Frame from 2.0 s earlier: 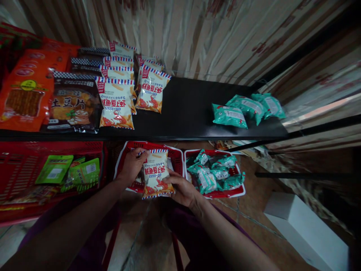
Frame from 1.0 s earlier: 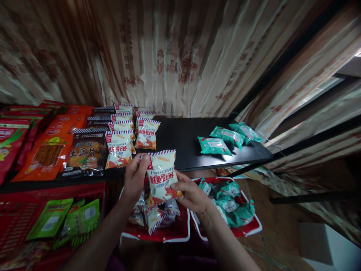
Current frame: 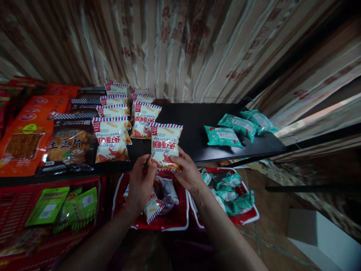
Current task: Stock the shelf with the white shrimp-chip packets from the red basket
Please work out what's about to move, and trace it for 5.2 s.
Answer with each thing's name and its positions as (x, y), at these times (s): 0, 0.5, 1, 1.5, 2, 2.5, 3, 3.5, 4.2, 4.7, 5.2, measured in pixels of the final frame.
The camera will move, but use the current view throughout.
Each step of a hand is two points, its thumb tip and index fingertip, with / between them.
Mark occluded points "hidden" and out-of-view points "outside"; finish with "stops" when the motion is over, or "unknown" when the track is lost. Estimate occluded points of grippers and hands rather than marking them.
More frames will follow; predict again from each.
white shrimp-chip packet: (165, 147) (164, 143) (163, 144) (161, 137) (154, 131) (151, 130) (150, 132) (151, 132) (150, 131) (148, 131) (147, 128)
left hand: (155, 162)/(152, 158) (154, 159)/(150, 155) (152, 157)/(150, 154) (148, 155)/(148, 148) (145, 155)/(140, 139) (149, 157)/(150, 141) (148, 156)/(148, 139) (150, 157)/(147, 139) (148, 155)/(148, 139) (147, 155)/(144, 137) (147, 154)/(143, 135)
right hand: (169, 159)/(168, 147) (166, 160)/(166, 143) (163, 161)/(166, 142) (165, 152)/(170, 135) (156, 144)/(163, 130) (155, 143)/(161, 131) (156, 146)/(156, 139) (173, 125)/(172, 122) (156, 106)/(156, 108) (163, 107)/(158, 111) unknown

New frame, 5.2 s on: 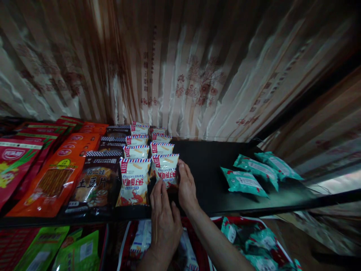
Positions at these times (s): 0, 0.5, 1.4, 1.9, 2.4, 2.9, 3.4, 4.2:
white shrimp-chip packet: hidden hidden hidden hidden hidden hidden outside (200, 242)
left hand: (169, 202)/(166, 181) (166, 200)/(163, 179) (167, 202)/(167, 182) (193, 243)/(205, 243) outside/(180, 260) outside/(177, 261) outside/(179, 264) (187, 204)/(183, 205)

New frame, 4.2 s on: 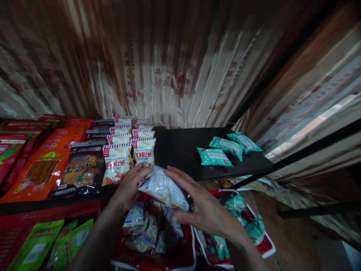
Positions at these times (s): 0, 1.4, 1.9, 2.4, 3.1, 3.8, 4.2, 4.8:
white shrimp-chip packet: (162, 188) (171, 181) (169, 182) (166, 181) (156, 168) (163, 159) (166, 158) (180, 171)
left hand: (154, 165)/(154, 168) (157, 163)/(159, 164) (157, 165)/(155, 169) (151, 161)/(150, 165) (138, 156)/(136, 158) (151, 158)/(153, 155) (168, 168)/(162, 157) (181, 180)/(175, 166)
right hand: (173, 215)/(170, 172) (181, 183)/(174, 167) (179, 188)/(173, 170) (180, 178)/(171, 169) (169, 183)/(167, 179) (173, 177)/(173, 175) (170, 177)/(168, 174) (201, 160)/(193, 157)

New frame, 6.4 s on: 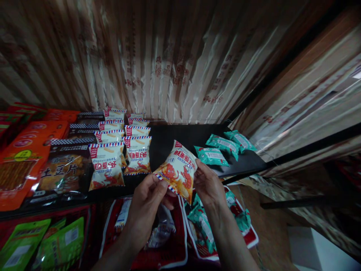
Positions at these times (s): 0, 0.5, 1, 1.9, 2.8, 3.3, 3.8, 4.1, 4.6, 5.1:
white shrimp-chip packet: (178, 171) (183, 176) (188, 180) (151, 165) (151, 170) (152, 173) (153, 180) (153, 185) stops
left hand: (168, 179)/(170, 185) (172, 191)/(170, 202) (179, 200)/(182, 194) (131, 158)/(132, 168) (132, 158)/(132, 168) (126, 160)/(127, 169) (128, 161)/(127, 162) (129, 161)/(129, 158) (123, 160)/(120, 162) (129, 157)/(126, 161)

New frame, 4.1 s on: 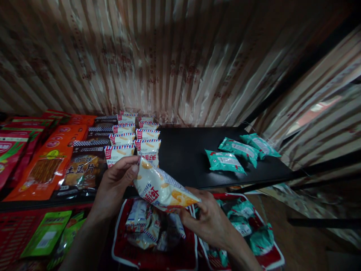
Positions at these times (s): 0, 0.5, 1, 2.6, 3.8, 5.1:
white shrimp-chip packet: (161, 188) (160, 188) (162, 187) (173, 179) (192, 188) (180, 181)
left hand: (139, 164)/(139, 161) (134, 163)/(131, 165) (139, 161)/(137, 164) unknown
right hand: (182, 208)/(179, 214) (181, 209)/(181, 215) (187, 194)/(189, 200) (180, 216)/(177, 211) (201, 174)/(209, 156) (189, 187)/(185, 173)

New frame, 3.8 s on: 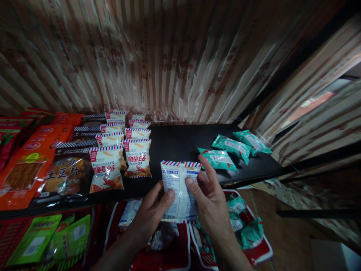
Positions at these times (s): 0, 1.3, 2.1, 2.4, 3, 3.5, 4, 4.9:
white shrimp-chip packet: (180, 191) (167, 185) (165, 182) (166, 182) (174, 182) (178, 206) (170, 194) (168, 187)
left hand: (174, 188)/(176, 179) (166, 180)/(165, 170) (163, 184)/(159, 168) (166, 186)/(163, 170) (163, 185)/(165, 177) (161, 179)/(161, 176) (149, 173)/(149, 180) (139, 170)/(141, 168)
right hand: (189, 177)/(199, 157) (176, 191)/(172, 176) (175, 196)/(169, 174) (174, 201)/(170, 176) (189, 196)/(186, 173) (199, 207)/(192, 184) (195, 188)/(190, 183) (195, 183)/(194, 185)

